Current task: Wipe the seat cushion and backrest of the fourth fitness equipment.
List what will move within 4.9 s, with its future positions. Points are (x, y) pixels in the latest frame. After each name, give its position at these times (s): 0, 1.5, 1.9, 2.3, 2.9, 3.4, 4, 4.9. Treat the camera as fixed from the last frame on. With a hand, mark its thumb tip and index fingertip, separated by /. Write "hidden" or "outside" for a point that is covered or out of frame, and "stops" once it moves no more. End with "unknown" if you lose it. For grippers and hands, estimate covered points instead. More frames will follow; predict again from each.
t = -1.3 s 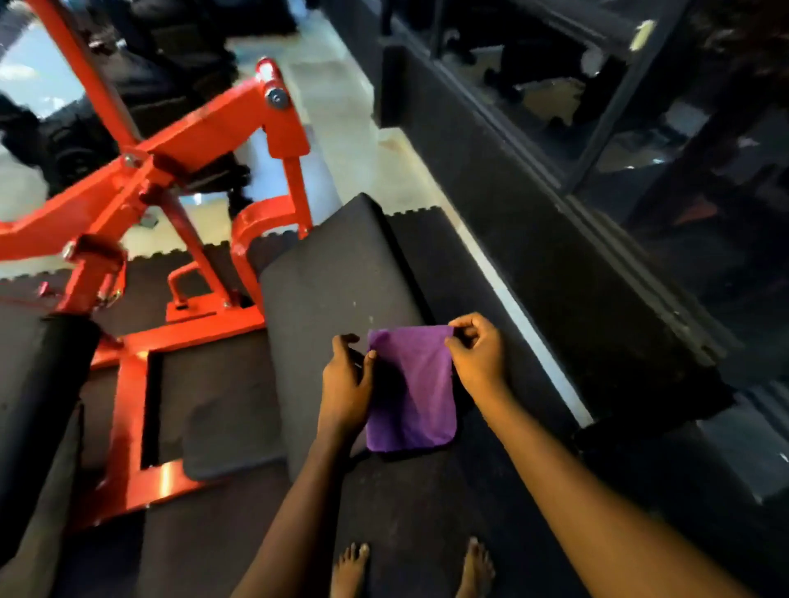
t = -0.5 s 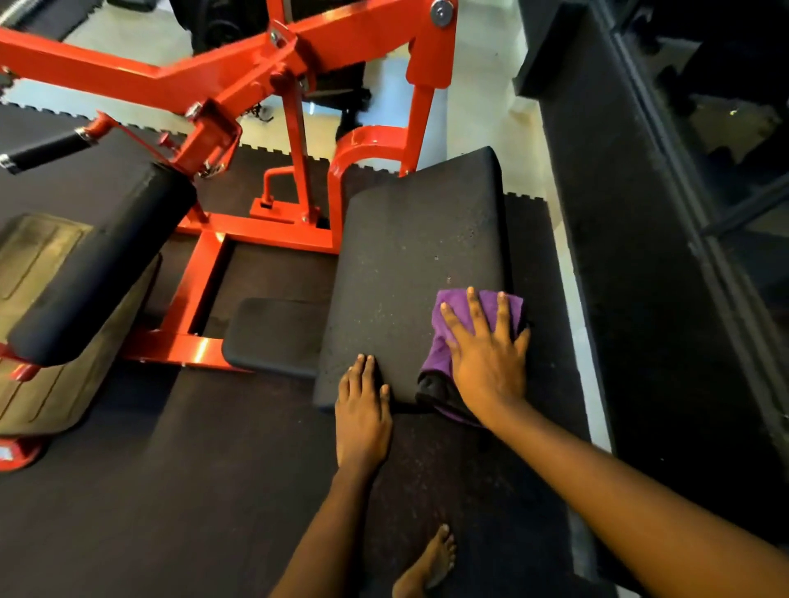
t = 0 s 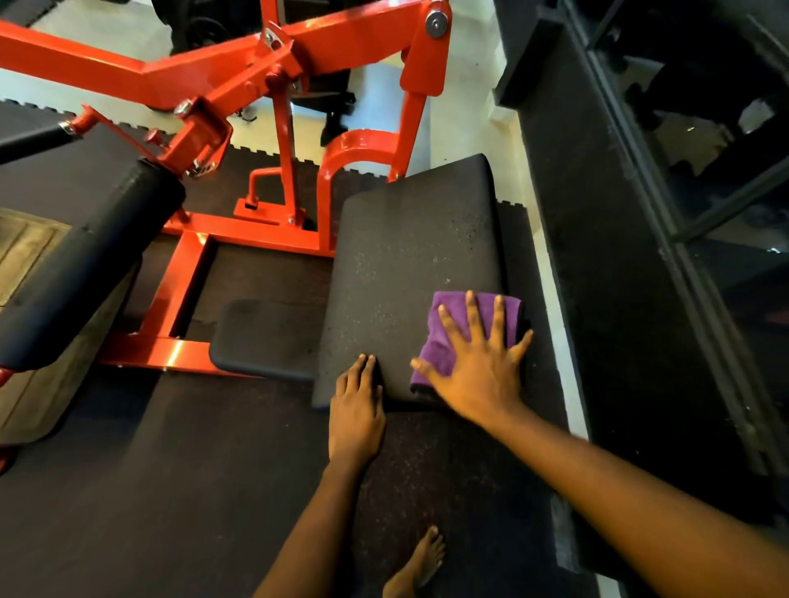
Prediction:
purple microfiber cloth: (467, 344) (451, 315) (466, 326) (457, 268) (454, 256) (451, 248) (459, 198) (437, 196)
left hand: (378, 388)/(369, 359) (350, 382)/(344, 373) (376, 359)/(369, 341) (403, 328)/(393, 314) (416, 302)/(404, 291) (417, 298)/(407, 292) (410, 267)/(407, 260) (403, 269)/(403, 264)
right hand: (421, 357)/(445, 305) (432, 298)/(425, 274) (445, 302)/(444, 270) (433, 267)/(425, 243) (433, 247)/(420, 231) (430, 242)/(415, 226) (440, 182)/(433, 165) (417, 190)/(404, 184)

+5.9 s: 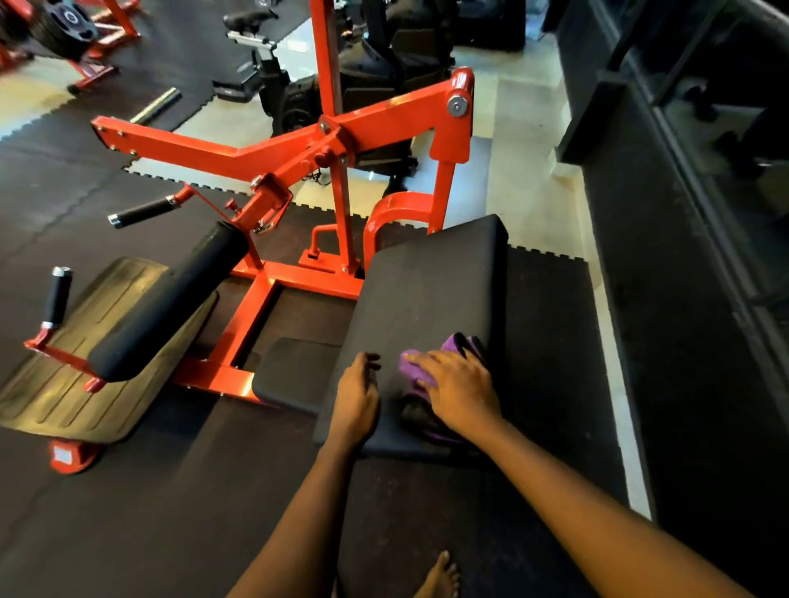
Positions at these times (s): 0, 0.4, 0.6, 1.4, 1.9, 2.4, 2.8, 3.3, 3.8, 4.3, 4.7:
purple microfiber cloth: (441, 386) (392, 382) (378, 422) (377, 369) (406, 358) (393, 399) (390, 395) (381, 404) (378, 402) (405, 402) (433, 399)
left hand: (366, 379)/(377, 360) (380, 378)/(396, 351) (382, 370)/(379, 367) (426, 371)/(412, 350) (372, 334)/(372, 326) (418, 389)/(401, 352) (429, 388)/(414, 349) (421, 395)/(412, 363) (415, 389)/(404, 363) (452, 405)/(430, 365) (471, 412)/(474, 374)
right hand: (417, 378)/(410, 351) (409, 390)/(418, 361) (429, 400)/(433, 384) (494, 367)/(503, 363) (494, 367)/(504, 361) (495, 366)/(503, 361) (496, 364)/(502, 361) (494, 364)/(505, 361) (506, 371)/(500, 364) (502, 384)/(502, 367) (500, 383)/(499, 365)

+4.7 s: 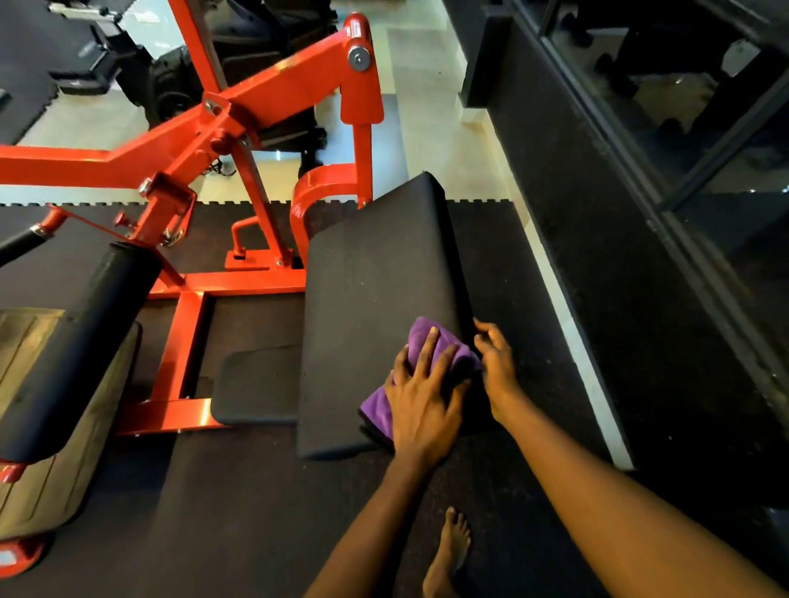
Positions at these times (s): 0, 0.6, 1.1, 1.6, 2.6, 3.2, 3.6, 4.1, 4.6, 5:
purple microfiber cloth: (417, 380) (409, 328) (395, 234) (397, 210) (382, 223) (370, 242) (352, 232) (350, 275) (387, 272) (342, 327)
left hand: (458, 381)/(450, 343) (450, 318)/(439, 286) (429, 220)/(423, 202) (433, 198)/(432, 182) (415, 221)/(415, 198) (399, 231)/(387, 210) (375, 213)/(360, 200) (379, 246)/(363, 232) (422, 248)/(416, 234) (367, 288)/(343, 283)
right hand: (474, 342)/(469, 325) (460, 296)/(457, 279) (457, 277)/(460, 263) (450, 253)/(455, 245) (437, 241)/(459, 243) (435, 235)/(444, 250) (435, 234)/(447, 246) (436, 230)/(454, 224) (447, 223)/(440, 231) (412, 252)/(431, 217)

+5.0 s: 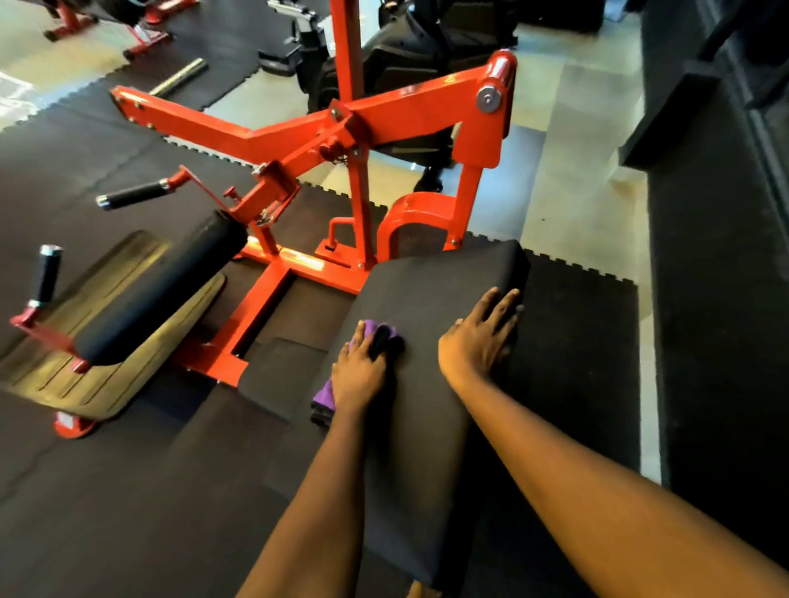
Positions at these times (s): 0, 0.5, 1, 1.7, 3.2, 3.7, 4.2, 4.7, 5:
purple microfiber cloth: (355, 374) (317, 467) (350, 479) (282, 478) (301, 390) (341, 346) (339, 338) (373, 277) (371, 292)
left hand: (395, 345)/(378, 327) (347, 428)/(331, 399) (380, 458)/(374, 416) (307, 442)/(300, 419) (324, 369)/(319, 353) (377, 333)/(374, 306) (367, 337)/(364, 314) (406, 275)/(402, 258) (408, 287)/(407, 269)
right hand: (459, 326)/(496, 295) (435, 373)/(451, 337) (446, 388)/(470, 357) (397, 394)/(414, 352) (391, 356)/(400, 326) (431, 291)/(441, 269) stops

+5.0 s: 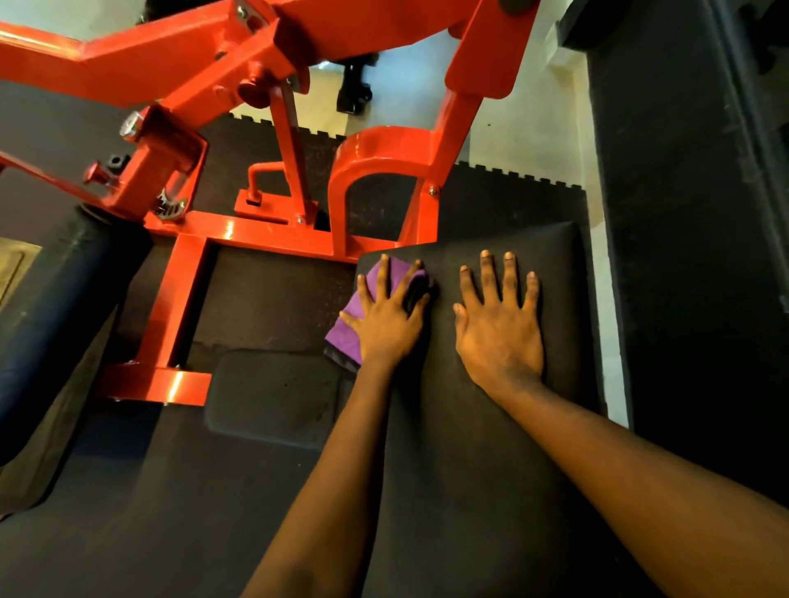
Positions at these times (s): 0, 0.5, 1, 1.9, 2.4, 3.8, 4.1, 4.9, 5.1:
purple microfiber cloth: (377, 311) (342, 298) (375, 271) (435, 395) (450, 403) outside outside (585, 431) (578, 373)
left hand: (428, 297)/(417, 269) (355, 295)/(346, 300) (424, 256)/(414, 233) (503, 404)/(499, 357) (514, 384)/(491, 346) (518, 574)/(493, 515) (495, 591)/(491, 515) (492, 416)/(472, 380) (498, 421)/(475, 381)
right hand: (462, 306)/(472, 266) (461, 304)/(472, 264) (463, 304)/(471, 265) (560, 303)/(567, 264) (578, 314)/(580, 285) outside outside/(635, 583) (567, 414)/(591, 363) (567, 354)/(588, 312)

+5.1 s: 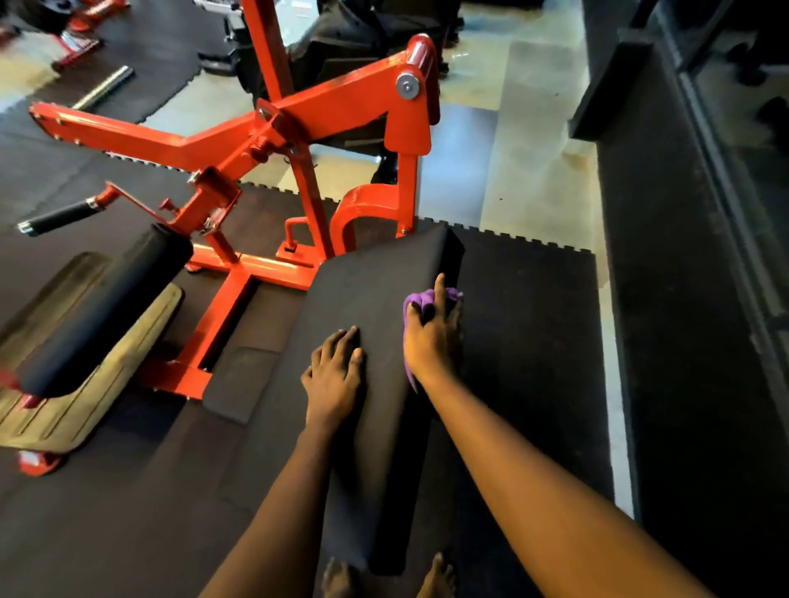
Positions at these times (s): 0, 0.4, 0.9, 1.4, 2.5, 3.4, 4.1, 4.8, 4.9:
purple microfiber cloth: (428, 325) (426, 320) (439, 241) (429, 242) (385, 253) (341, 260) (334, 264) (322, 223) (312, 233)
left hand: (356, 351)/(354, 329) (355, 313)/(351, 317) (357, 279)/(349, 277) (352, 279)/(342, 276) (338, 272)/(333, 281) (340, 273)/(319, 280) (338, 272)/(318, 280) (302, 264)/(269, 255) (288, 256)/(261, 240)
right hand: (409, 303)/(441, 282) (402, 309)/(436, 280) (427, 211)/(440, 208) (405, 224)/(417, 229) (359, 238)/(364, 256) (322, 255)/(320, 261) (323, 259)/(328, 270) (303, 200)/(293, 226) (289, 198)/(274, 224)

